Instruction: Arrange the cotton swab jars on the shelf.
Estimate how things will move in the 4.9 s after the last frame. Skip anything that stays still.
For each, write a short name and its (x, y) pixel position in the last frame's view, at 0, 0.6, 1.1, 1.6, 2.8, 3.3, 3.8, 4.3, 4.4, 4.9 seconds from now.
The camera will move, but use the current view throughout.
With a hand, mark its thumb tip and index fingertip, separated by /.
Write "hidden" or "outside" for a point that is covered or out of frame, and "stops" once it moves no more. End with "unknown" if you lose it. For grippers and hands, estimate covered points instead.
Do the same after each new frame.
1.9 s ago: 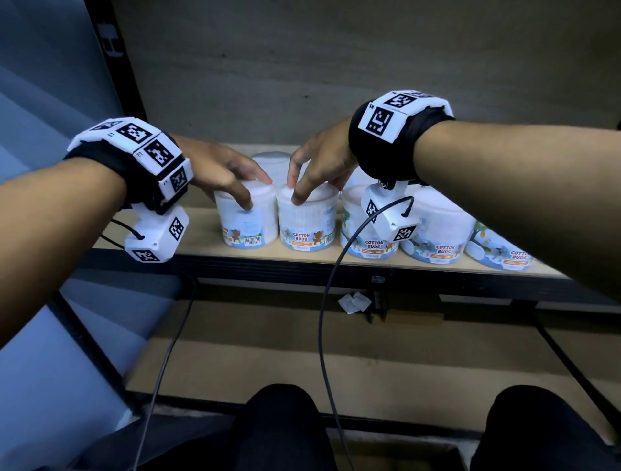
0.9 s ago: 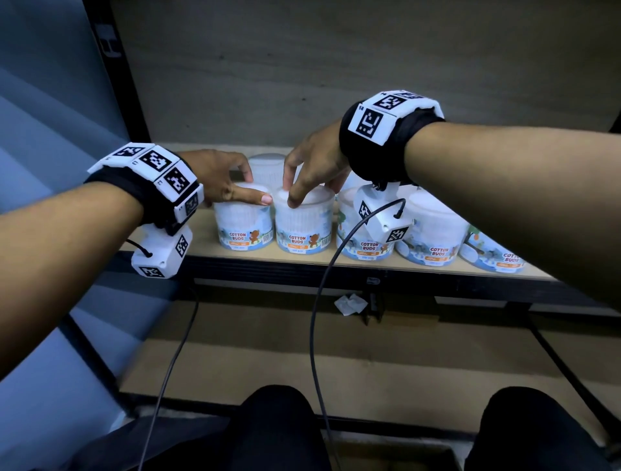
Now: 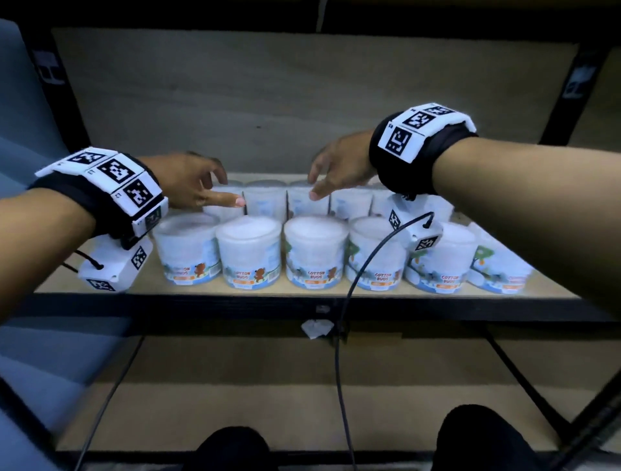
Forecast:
cotton swab jar: (439, 209) (439, 209) (439, 209) (431, 209) (430, 208) (427, 211) (428, 212) (430, 218) (431, 221) (441, 226)
cotton swab jar: (383, 202) (383, 202) (383, 202) (390, 209) (392, 210) (390, 210) (389, 210) (391, 214) (393, 216) (400, 219)
left hand: (248, 202)/(227, 189) (398, 178)/(403, 168) (403, 193)/(412, 175) (397, 204)/(407, 187) (402, 200)/(405, 180) (404, 202)/(402, 186) (415, 200)/(387, 188) (420, 198)/(392, 189) (420, 200)/(394, 191) (427, 206)/(400, 196)
right hand: (307, 192)/(311, 181) (445, 185)/(439, 176) (434, 194)/(425, 173) (423, 199)/(423, 186) (435, 198)/(419, 187) (426, 198)/(417, 187) (435, 201)/(421, 188) (443, 205)/(426, 194) (445, 205)/(428, 197) (456, 212)/(438, 206)

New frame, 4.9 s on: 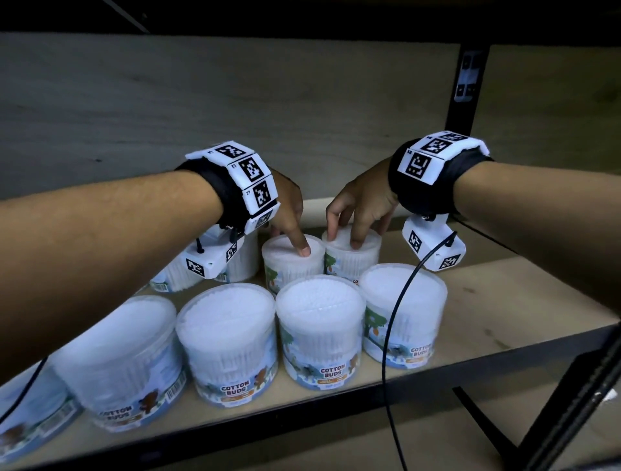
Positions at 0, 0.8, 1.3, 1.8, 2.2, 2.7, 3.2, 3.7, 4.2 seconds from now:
cotton swab jar: (351, 257) (361, 261) (364, 259) (355, 261) stops
cotton swab jar: (292, 264) (297, 269) (295, 269) (268, 272) stops
cotton swab jar: (242, 260) (242, 260) (242, 260) (242, 260) (234, 253) (234, 254) (234, 253) (227, 252) (229, 253)
cotton swab jar: (173, 277) (173, 277) (173, 277) (173, 277) (161, 261) (166, 263) (172, 263) stops
left hand: (316, 249)/(289, 234) (318, 260)/(293, 242) (311, 253)/(289, 238) (177, 220)/(182, 196) (166, 244)/(184, 213) (167, 251)/(197, 223) (180, 244)/(195, 223) (189, 245)/(176, 231) (164, 251)/(185, 227)
right hand: (353, 251)/(333, 244) (367, 262)/(341, 253) (365, 254)/(340, 247) (259, 219)/(257, 213) (205, 239)/(213, 211) (209, 246)/(214, 225) (220, 249)/(208, 228) (244, 239)/(206, 233) (206, 243)/(203, 225)

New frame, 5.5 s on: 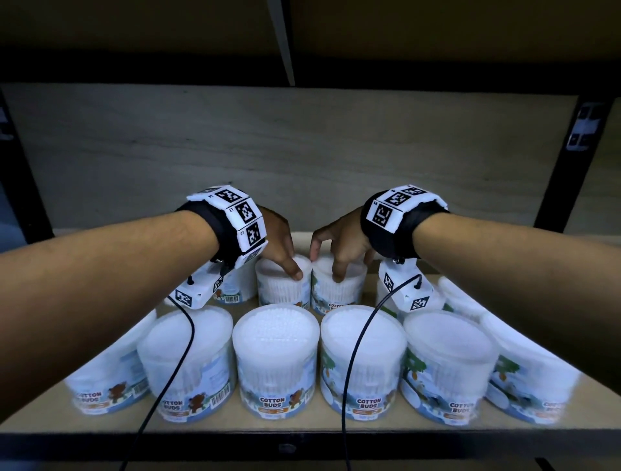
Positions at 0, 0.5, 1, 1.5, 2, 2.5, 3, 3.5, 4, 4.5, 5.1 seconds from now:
cotton swab jar: (339, 284) (342, 289) (345, 294) (346, 295) (337, 294) stops
cotton swab jar: (284, 283) (282, 287) (281, 291) (280, 293) (273, 292) stops
left hand: (305, 276)/(288, 262) (305, 285)/(294, 275) (293, 290)/(293, 283) (292, 298)/(292, 286) (236, 268)/(243, 247) (192, 267)/(210, 237) (180, 274)/(204, 244) (178, 264)/(206, 247) (194, 266)/(206, 249) (189, 266)/(185, 244) (174, 273)/(202, 246)
right hand: (336, 282)/(314, 262) (337, 295)/(319, 271) (339, 289)/(321, 273) (338, 297)/(320, 278) (276, 261)/(283, 245) (215, 257)/(226, 232) (205, 262)/(223, 243) (213, 268)/(225, 252) (225, 268)/(221, 255) (238, 270)/(215, 264) (212, 267)/(219, 251)

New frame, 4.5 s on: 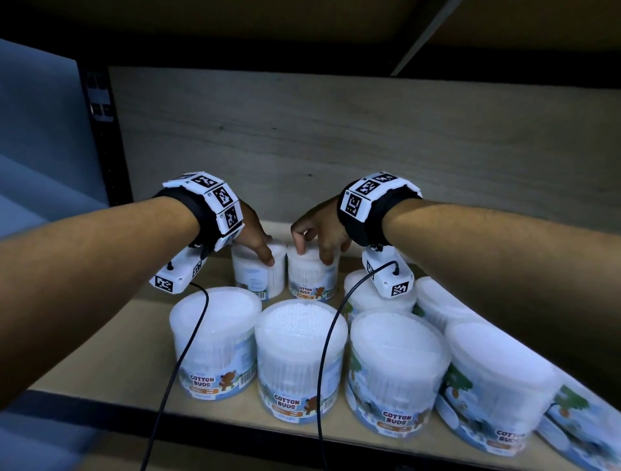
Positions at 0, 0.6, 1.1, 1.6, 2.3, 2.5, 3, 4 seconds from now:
cotton swab jar: (312, 273) (313, 272) (315, 273) (318, 274) (317, 276) (316, 277) (313, 281) (310, 291)
cotton swab jar: (260, 270) (260, 270) (261, 272) (264, 273) (261, 274) (259, 274) (252, 277) (243, 284)
left hand: (277, 257)/(268, 233) (261, 263)/(284, 238) (280, 259)/(266, 238) (291, 255)/(259, 245) (287, 260)/(267, 240) (287, 263)/(267, 241) (283, 272)/(266, 247) (268, 282)/(257, 267)
right hand: (329, 266)/(304, 257) (303, 261)/(304, 244) (312, 263)/(302, 248) (318, 266)/(304, 249) (310, 270)/(303, 256) (308, 273)/(303, 258) (304, 281)/(298, 264) (294, 291)/(292, 277)

